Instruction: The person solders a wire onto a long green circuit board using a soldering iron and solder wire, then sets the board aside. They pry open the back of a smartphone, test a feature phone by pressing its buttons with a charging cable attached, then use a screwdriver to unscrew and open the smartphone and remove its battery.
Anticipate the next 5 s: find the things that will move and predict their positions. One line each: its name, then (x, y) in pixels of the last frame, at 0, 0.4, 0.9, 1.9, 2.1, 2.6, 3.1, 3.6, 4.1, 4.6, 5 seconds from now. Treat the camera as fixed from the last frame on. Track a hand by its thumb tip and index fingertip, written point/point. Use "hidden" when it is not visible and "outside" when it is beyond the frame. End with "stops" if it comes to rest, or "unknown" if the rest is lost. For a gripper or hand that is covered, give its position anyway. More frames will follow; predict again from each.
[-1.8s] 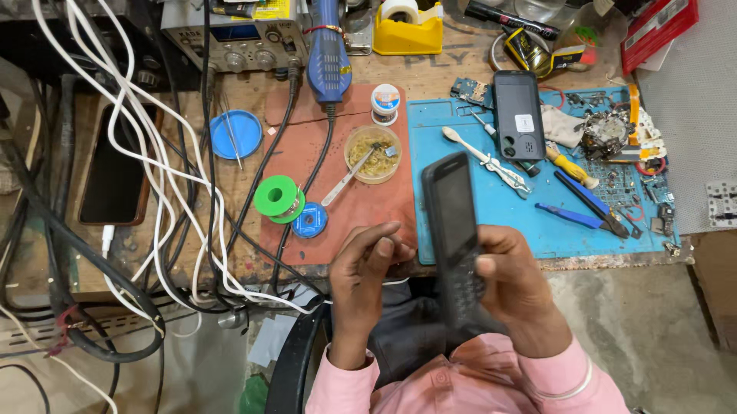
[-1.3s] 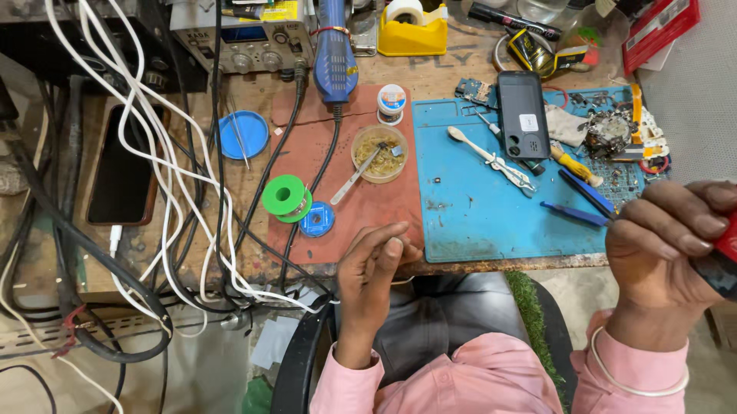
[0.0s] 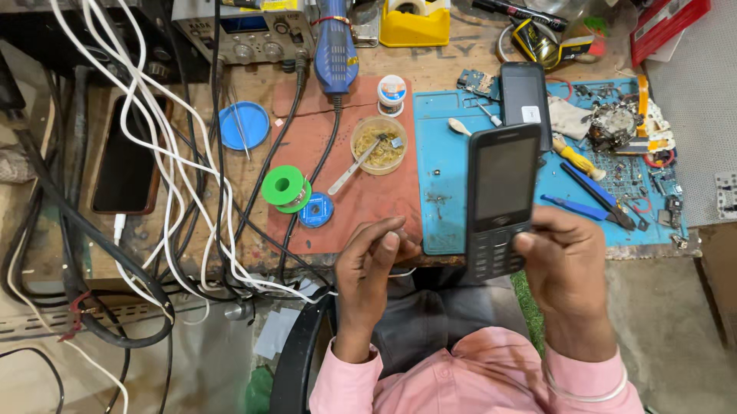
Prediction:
black keypad feature phone: (501, 201) (460, 216) (456, 215) (436, 216) (407, 229) (327, 264) (320, 265) (315, 279) (341, 267) (338, 271) (331, 272)
red phone battery: hidden hidden hidden hidden hidden (338, 269) (321, 262) (311, 275) (350, 266) (350, 271) (348, 275)
white charging cable: (404, 274) (404, 274) (404, 274) (404, 274) (404, 274) (413, 278) (419, 281) (410, 326) (443, 314) (433, 297) (429, 297)
left hand: (391, 239)/(402, 222) (392, 238)/(402, 222) (394, 240)/(403, 221) (403, 243)/(406, 217) (413, 249)/(395, 205) (303, 255)/(320, 192) (282, 251)/(310, 216) (272, 262)/(305, 232) (311, 251)/(330, 210) (315, 258)/(325, 210) (315, 264)/(319, 214)
right hand: (521, 239)/(513, 222) (482, 252)/(480, 228) (480, 250)/(476, 228) (463, 252)/(462, 228) (434, 269)/(435, 244) (415, 286)/(412, 278) (400, 259)/(397, 245) (430, 320)/(415, 314) (462, 320)/(453, 298) (445, 308)/(454, 292) (442, 310)/(450, 292)

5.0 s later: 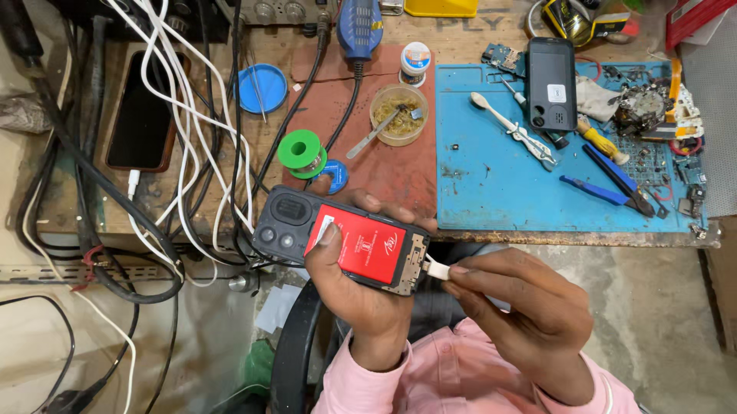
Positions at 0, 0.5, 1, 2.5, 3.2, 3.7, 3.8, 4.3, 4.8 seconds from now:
black keypad feature phone: (342, 240) (349, 236) (377, 210) (244, 204) (253, 214) (304, 215) (295, 215) (258, 214) (254, 214)
red phone battery: (359, 244) (366, 240) (385, 214) hidden hidden hidden hidden hidden hidden
white charging cable: (440, 270) (438, 267) (439, 273) (326, 274) (328, 297) (357, 302) (352, 298) (329, 291) (328, 294)
left hand: (327, 230)/(334, 182) (340, 228)/(345, 185) (334, 192)/(396, 173) (161, 283)/(204, 191) (225, 250)/(206, 191) (277, 243)/(264, 179) (274, 245)/(259, 182) (243, 248)/(233, 189) (240, 248)/(233, 190)
right hand: (450, 285)/(461, 267) (447, 281)/(459, 264) (505, 283)/(495, 227) (530, 202)/(508, 208) (520, 203)/(506, 213) stops

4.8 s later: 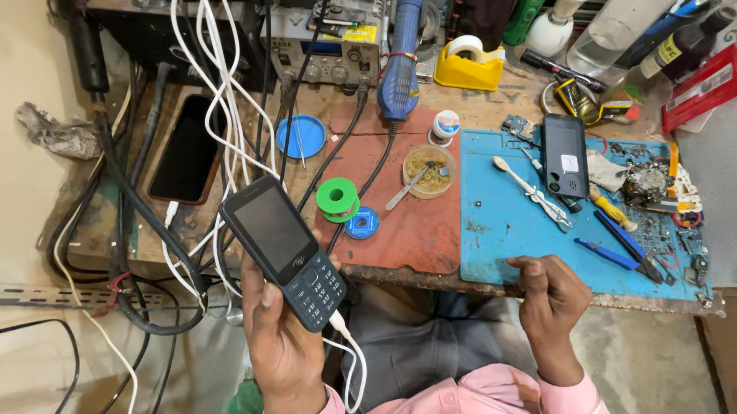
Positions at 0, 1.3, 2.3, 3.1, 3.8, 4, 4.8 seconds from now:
black keypad feature phone: (283, 253) (282, 254) (326, 250) (375, 250) (274, 291) (371, 264) (423, 254)
red phone battery: hidden hidden hidden (388, 259) (284, 303) (380, 274) (433, 266)
white charging cable: (348, 338) (348, 340) (385, 336) (445, 307) (364, 346) stops
clear flux tub with metal spatula: (428, 171) (356, 133) (317, 102) stops
left hand: (270, 286)/(263, 227) (265, 289)/(266, 235) (303, 274)/(309, 224) (389, 263)/(364, 233) (278, 278)/(265, 248) (372, 258)/(362, 232) (387, 239)/(428, 227)
right hand: (534, 258)/(518, 264) (349, 147)/(365, 74) (481, 257)/(485, 252) (431, 318)/(441, 295) (416, 287)/(421, 265) (474, 215)/(475, 196) (476, 274)/(469, 242)

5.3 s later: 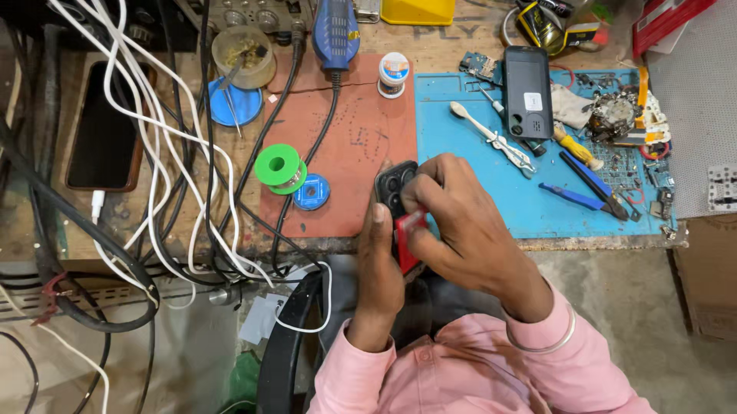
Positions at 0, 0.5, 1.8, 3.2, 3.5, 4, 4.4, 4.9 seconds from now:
black keypad feature phone: (401, 216) (356, 203) (364, 172) (364, 171) (366, 170) (369, 159) (368, 160) (381, 146)
red phone battery: (405, 239) (431, 145) stops
dark green precision screwdriver: (503, 114) (503, 114) (489, 179) (463, 180) (464, 177) (464, 179) stops
small red and white SIM card: hidden (383, 212) (399, 186) (400, 188) (401, 184) (398, 178) hidden hidden
left hand: (369, 211)/(386, 175) (319, 203)/(313, 166) (350, 168)/(328, 143) (353, 167)/(330, 141) (359, 161)/(331, 133) (392, 175)/(358, 146) (391, 172)/(358, 151) (395, 167)/(370, 126)
right hand: (420, 234)/(418, 206) (445, 173)/(449, 148) (482, 190)/(539, 155) (448, 193)/(454, 158) (450, 196)/(449, 151) (452, 192)/(452, 152) (447, 188)/(452, 153) (464, 188)/(465, 158)

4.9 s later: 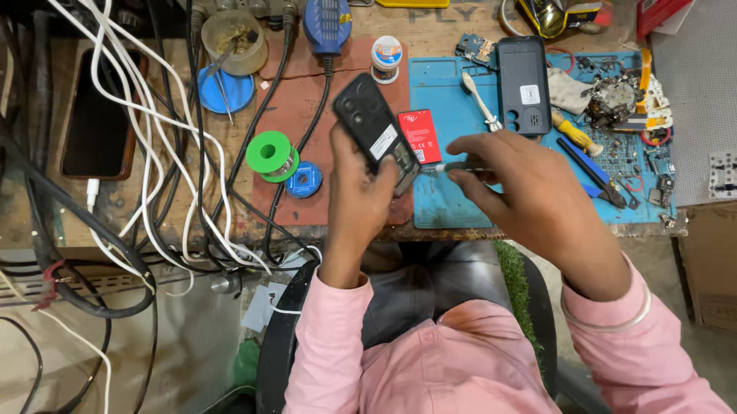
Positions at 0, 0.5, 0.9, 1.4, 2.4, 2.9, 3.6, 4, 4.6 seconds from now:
black keypad feature phone: (377, 133) (540, 61) (553, 26) (527, 20) (361, 127) (360, 128) (358, 130) stops
dark green precision screwdriver: (463, 168) (583, 136) (571, 130) (564, 128) (597, 79) (563, 97) (528, 75) (533, 64) (525, 64)
black phone back cover: (523, 85) (523, 85) (523, 85) (523, 85) (523, 85) (534, 67) (529, 54) (522, 49) (525, 55)
left hand: (391, 155)/(365, 113) (541, 55)/outside (567, 44)/outside (561, 17)/outside (354, 122)/(368, 105) (356, 123)/(368, 107) (353, 127)/(367, 109) stops
right hand: (458, 176)/(460, 145) (560, 119)/(574, 118) (555, 112)/(570, 114) (563, 116)/(572, 116) (575, 107)/(593, 93) (550, 114)/(575, 110) (512, 111)/(540, 91) (512, 112)/(544, 80) (513, 113)/(542, 84)

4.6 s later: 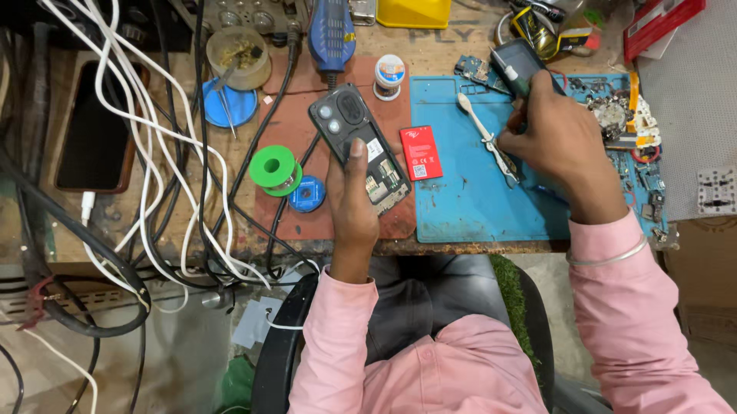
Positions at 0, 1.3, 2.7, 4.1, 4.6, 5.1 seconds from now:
black keypad feature phone: (360, 149) (355, 146) (346, 143) (351, 141) (388, 165) (392, 172)
dark green precision screwdriver: (518, 83) (459, 189) (446, 143) (475, 36) (496, 146) (488, 161)
left hand: (354, 144)/(364, 124) (352, 142)/(369, 129) (328, 128)/(364, 135) (330, 129)/(361, 125) (373, 170)/(326, 134) (430, 213)/(403, 152)
right hand: (507, 129)/(535, 102) (462, 191)/(466, 180) (432, 163)/(492, 110) (467, 18)/(468, 6) (469, 170)/(565, 95) (459, 185)/(537, 137)

